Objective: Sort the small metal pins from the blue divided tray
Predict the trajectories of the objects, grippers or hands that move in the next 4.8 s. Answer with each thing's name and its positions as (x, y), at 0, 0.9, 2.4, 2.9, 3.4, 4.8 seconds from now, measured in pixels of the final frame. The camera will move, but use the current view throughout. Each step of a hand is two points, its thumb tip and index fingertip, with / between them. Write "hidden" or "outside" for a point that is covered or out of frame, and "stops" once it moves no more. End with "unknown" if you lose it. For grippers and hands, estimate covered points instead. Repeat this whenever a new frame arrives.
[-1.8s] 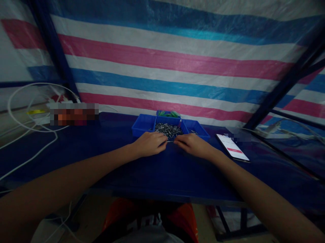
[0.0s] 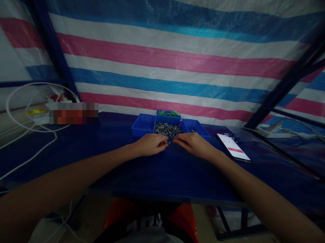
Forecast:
small metal pin: (169, 143) (172, 147) (186, 128) hidden hidden hidden
left hand: (166, 146)/(165, 147) (170, 148)/(172, 147) (164, 144)/(161, 144) (163, 144)/(160, 144) (162, 143)/(159, 142) (163, 146)/(164, 145)
right hand: (174, 143)/(172, 143) (172, 149)/(172, 150) (188, 128)/(187, 129) (197, 128)/(198, 128) (179, 139)/(176, 138) (171, 150)/(168, 142)

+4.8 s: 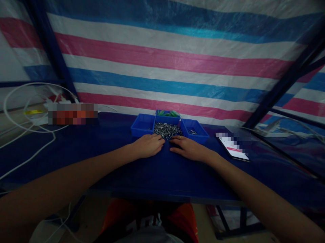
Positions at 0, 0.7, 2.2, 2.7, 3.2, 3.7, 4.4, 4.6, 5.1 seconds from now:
small metal pin: hidden hidden hidden hidden (168, 143) (169, 144) (172, 149) (169, 149) (168, 146)
left hand: (162, 145)/(163, 145) (162, 146)/(163, 145) (162, 143)/(160, 143) (162, 145)/(161, 145) (163, 145)/(161, 144) (166, 144)/(163, 144) (170, 151)/(170, 150) (167, 151)/(168, 150) (167, 147)/(164, 146)
right hand: (170, 150)/(167, 142) (170, 147)/(168, 143) (172, 147)/(168, 147) (173, 147)/(168, 147) (173, 145)/(172, 147) (175, 146)/(173, 148) (171, 150)/(173, 153) (171, 151)/(171, 151) (171, 148)/(170, 150)

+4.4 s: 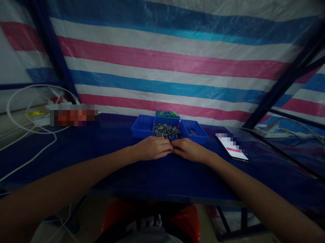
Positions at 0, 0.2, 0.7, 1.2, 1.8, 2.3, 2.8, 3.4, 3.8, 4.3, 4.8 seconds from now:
small metal pin: (172, 149) (169, 150) (168, 146) (170, 143) (170, 143) (172, 147) (171, 143) (169, 143) (168, 146) (170, 141) (172, 148)
left hand: (169, 152)/(170, 151) (167, 151)/(168, 150) (167, 148)/(164, 146) (165, 145)/(162, 146) (166, 143)/(163, 143) (169, 148)/(166, 147) (167, 144)/(164, 145) (165, 146)/(163, 147) (165, 147)/(164, 148) (166, 144)/(163, 146) (170, 149)/(168, 148)
right hand: (171, 151)/(173, 154) (171, 151)/(171, 152) (171, 149)/(170, 150) (176, 145)/(174, 147) (176, 146)/(174, 148) (172, 151)/(172, 153) (175, 146)/(174, 148) (173, 145)/(171, 145) (171, 150)/(167, 148) (175, 141)/(173, 141) (172, 151)/(173, 153)

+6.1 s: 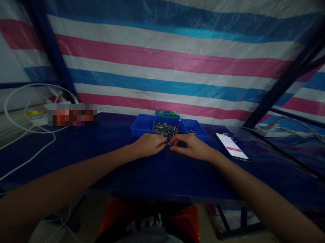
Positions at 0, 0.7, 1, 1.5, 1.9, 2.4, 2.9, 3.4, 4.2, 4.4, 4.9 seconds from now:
small metal pin: (169, 144) (171, 138) (192, 131) hidden hidden hidden hidden hidden hidden hidden hidden
right hand: (171, 149)/(170, 146) (178, 140)/(176, 141) (193, 128)/(194, 130) (176, 141)/(172, 138) (172, 149)/(168, 142) (170, 147)/(169, 140) (170, 146)/(168, 140) (171, 145)/(170, 140) (172, 143)/(168, 141) (172, 143)/(168, 142) (175, 144)/(172, 145)

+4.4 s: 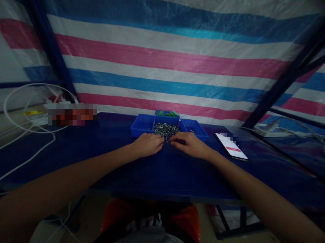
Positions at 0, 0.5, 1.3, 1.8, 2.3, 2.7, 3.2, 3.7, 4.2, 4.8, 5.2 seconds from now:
small metal pin: (167, 142) (168, 143) (169, 146) (168, 148) (168, 145) (169, 144) (169, 143) (169, 144) (169, 144) (169, 143) (172, 146)
left hand: (162, 144)/(161, 145) (163, 143)/(161, 144) (169, 149)/(167, 146) (166, 149)/(167, 148) (166, 148)/(164, 146) (165, 145)/(161, 146) (165, 143)/(161, 145) (165, 147)/(160, 148) (165, 146)/(160, 147) (165, 145)/(161, 146) (169, 149)/(171, 145)
right hand: (172, 143)/(168, 142) (175, 144)/(171, 145) (172, 149)/(170, 151) (171, 150)/(170, 150) (171, 148)/(170, 151) (174, 146)/(174, 149) (174, 146)/(174, 150) (174, 146)/(176, 150) (174, 147)/(175, 151) stops

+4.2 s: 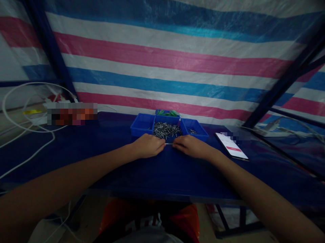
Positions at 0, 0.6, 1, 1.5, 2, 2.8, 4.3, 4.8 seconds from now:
left hand: (165, 145)/(160, 147) (165, 144)/(161, 146) (170, 148)/(171, 145) (168, 149)/(167, 148) (166, 146)/(162, 145) stops

